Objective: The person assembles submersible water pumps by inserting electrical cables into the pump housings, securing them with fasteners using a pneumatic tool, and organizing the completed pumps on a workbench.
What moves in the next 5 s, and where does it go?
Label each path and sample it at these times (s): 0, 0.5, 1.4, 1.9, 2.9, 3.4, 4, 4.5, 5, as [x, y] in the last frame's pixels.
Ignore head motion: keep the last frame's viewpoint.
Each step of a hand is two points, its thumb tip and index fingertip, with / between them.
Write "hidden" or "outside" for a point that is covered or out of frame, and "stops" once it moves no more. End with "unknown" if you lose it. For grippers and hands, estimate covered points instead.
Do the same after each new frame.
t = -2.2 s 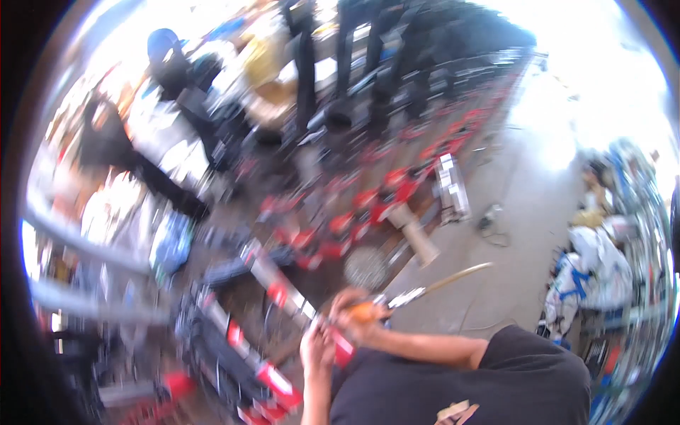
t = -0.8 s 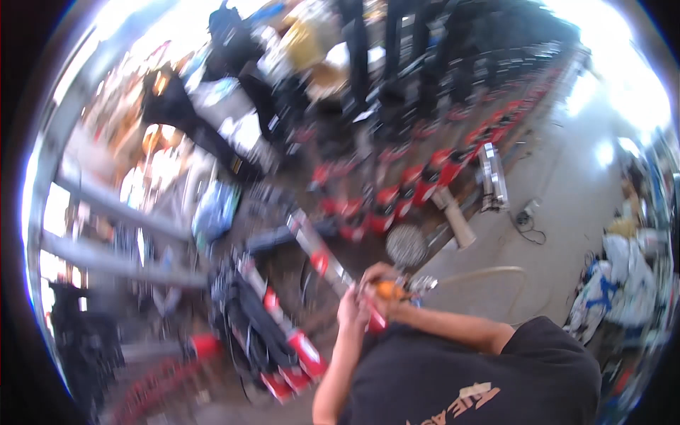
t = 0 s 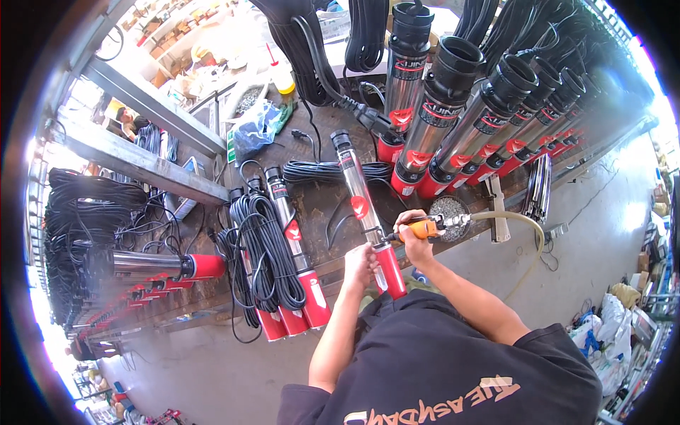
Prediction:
orange pneumatic screwdriver: [423, 228] [412, 227] [504, 266] [502, 245] [357, 157] [350, 141] [353, 151] [365, 155] [356, 147]
left hand: [368, 243]/[371, 251] [366, 220]/[367, 230] [447, 221]/[446, 220] [434, 219]/[434, 227] [348, 169]/[350, 167] [334, 197]/[333, 194] [340, 182]/[347, 181] [350, 177]/[356, 172] [354, 163]/[356, 162]
right hand: [400, 226]/[404, 219] [389, 228]/[391, 221] [488, 253]/[496, 245] [478, 234]/[488, 219] [350, 156]/[349, 147] [345, 146]/[344, 138] [346, 152]/[346, 141] [362, 154]/[360, 140] [352, 146]/[350, 137]

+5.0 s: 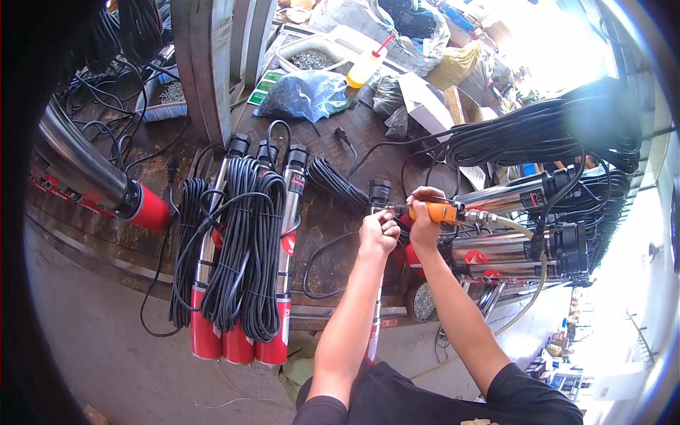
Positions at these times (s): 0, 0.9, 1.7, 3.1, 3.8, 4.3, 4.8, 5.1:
orange pneumatic screwdriver: [435, 212] [423, 189] [431, 306] stops
steel pump with red base: [377, 278] [373, 272] [332, 274] [334, 283] [354, 291] stops
left hand: [384, 207]/[388, 208] [384, 310]/[373, 286] [342, 303]/[316, 283] [336, 305]/[314, 292] [325, 306]/[305, 292] [298, 302]/[286, 293] [288, 293]/[281, 287] [291, 298]/[285, 294]
right hand: [416, 201]/[422, 192] [396, 185]/[402, 175] [426, 290]/[412, 289] [333, 378]/[334, 362] [480, 307]/[478, 309] [484, 301]/[482, 300] [481, 293]/[477, 292] [488, 298]/[484, 298]

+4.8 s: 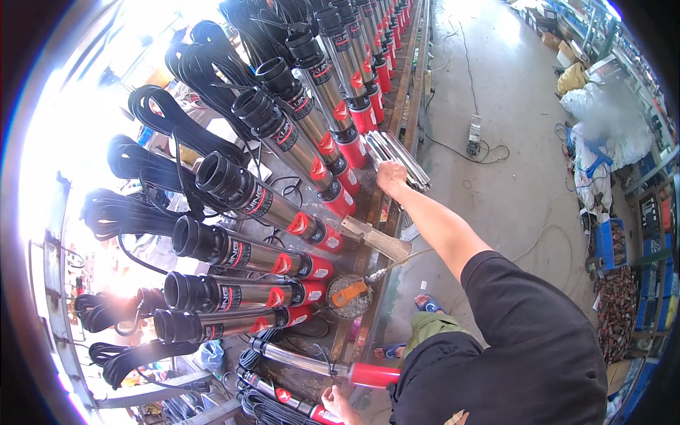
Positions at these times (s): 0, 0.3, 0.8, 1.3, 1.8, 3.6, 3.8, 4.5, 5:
long steel cable guard strip: hidden hidden [407, 166] [382, 230] [355, 367] [212, 351] [258, 333] [259, 338] [296, 346]
left hand: [332, 388]/[329, 389] [337, 387]/[334, 388] [338, 384]/[336, 386] [359, 363]/[344, 357] [347, 357]/[339, 353] [229, 378]/[232, 376] [241, 348]/[246, 344] [245, 330]/[252, 327] [248, 326]/[255, 325]
right hand: [383, 170]/[384, 173] [392, 160]/[394, 160] [417, 162]/[420, 162] [385, 240]/[379, 241] [338, 358]/[331, 348] [218, 361]/[212, 359] [256, 344]/[251, 339] [266, 348]/[265, 339] [296, 353]/[291, 340]

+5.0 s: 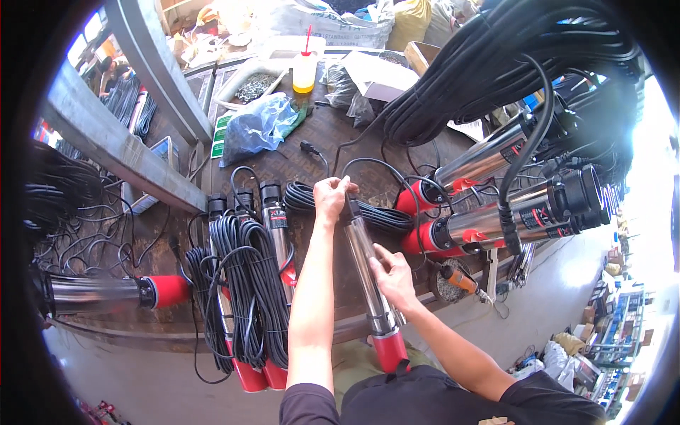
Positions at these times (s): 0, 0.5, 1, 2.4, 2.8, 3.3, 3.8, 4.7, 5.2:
orange pneumatic screwdriver: [459, 278] [459, 278] [459, 278] hidden hidden hidden hidden [452, 275] [487, 304]
long steel cable guard strip: [372, 255] [369, 260] [365, 280] [371, 274] [373, 274] [372, 273] [372, 276] [364, 281] [358, 279]
left hand: [348, 177]/[351, 186] [345, 193]/[332, 189] [358, 238]/[332, 235] [367, 235]/[336, 227] [369, 238]/[340, 226] [366, 236]/[340, 220] [365, 236]/[340, 221] [356, 235]/[331, 220] [351, 235]/[327, 219]
right hand: [371, 262]/[377, 246] [360, 264]/[369, 243] [442, 288]/[441, 284] [370, 227]/[370, 223] [349, 218]/[353, 212] [361, 205]/[361, 202] [360, 215]/[357, 211] [455, 267]/[443, 273] [491, 296]/[479, 301]

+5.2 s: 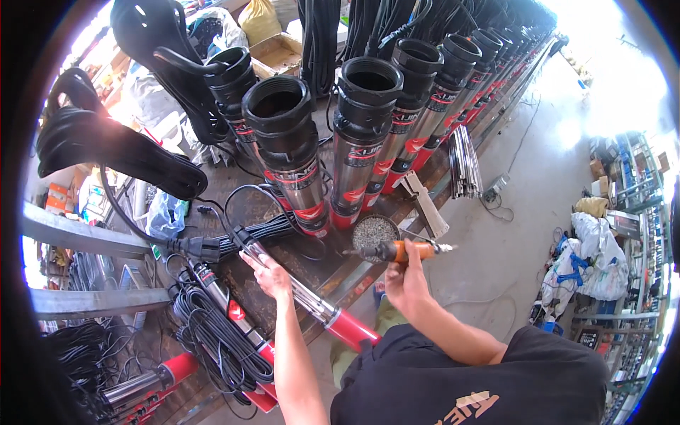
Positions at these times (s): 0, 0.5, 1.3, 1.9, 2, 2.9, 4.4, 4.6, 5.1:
orange pneumatic screwdriver: [407, 251] [308, 334] [254, 208] [255, 208] [253, 208] [253, 209] [254, 205] [255, 207] [254, 227]
right hand: [409, 239]/[401, 251] [276, 340]/[268, 294] [240, 222]/[237, 211] [241, 222]/[238, 210] [240, 221]/[237, 210] [239, 222]/[235, 209] [241, 218]/[237, 209] [240, 218]/[238, 209] [237, 233]/[231, 224]

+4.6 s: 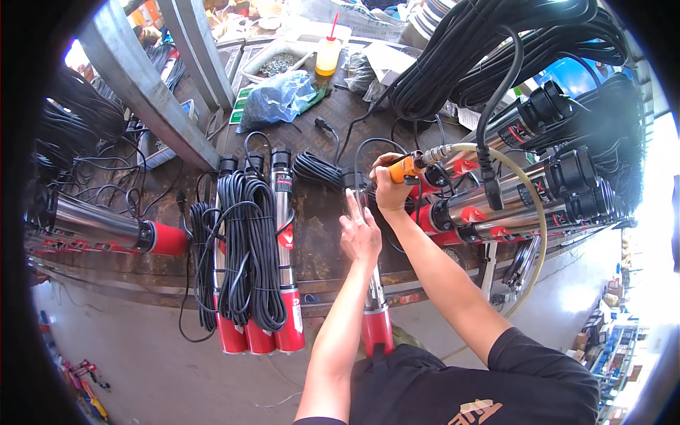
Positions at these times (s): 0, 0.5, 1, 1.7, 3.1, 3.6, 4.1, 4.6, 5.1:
orange pneumatic screwdriver: [401, 170] [400, 186] [393, 162] [390, 160] [467, 292] [515, 361] [512, 357] [522, 350] [450, 335]
left hand: [367, 212]/[346, 193] [368, 210]/[347, 193] [371, 212]/[351, 193] [375, 210]/[340, 203] [376, 212]/[347, 204] [441, 269]/[438, 269] [442, 266]/[449, 264] [441, 292]/[449, 300] [387, 292]/[389, 305]
right hand: [377, 166]/[384, 157] [376, 177]/[383, 165] [366, 164]/[370, 154] [364, 165]/[366, 156] [435, 266]/[450, 263] [507, 342]/[518, 339] [505, 338]/[513, 336] [509, 338]/[518, 330] [427, 324]/[437, 318]

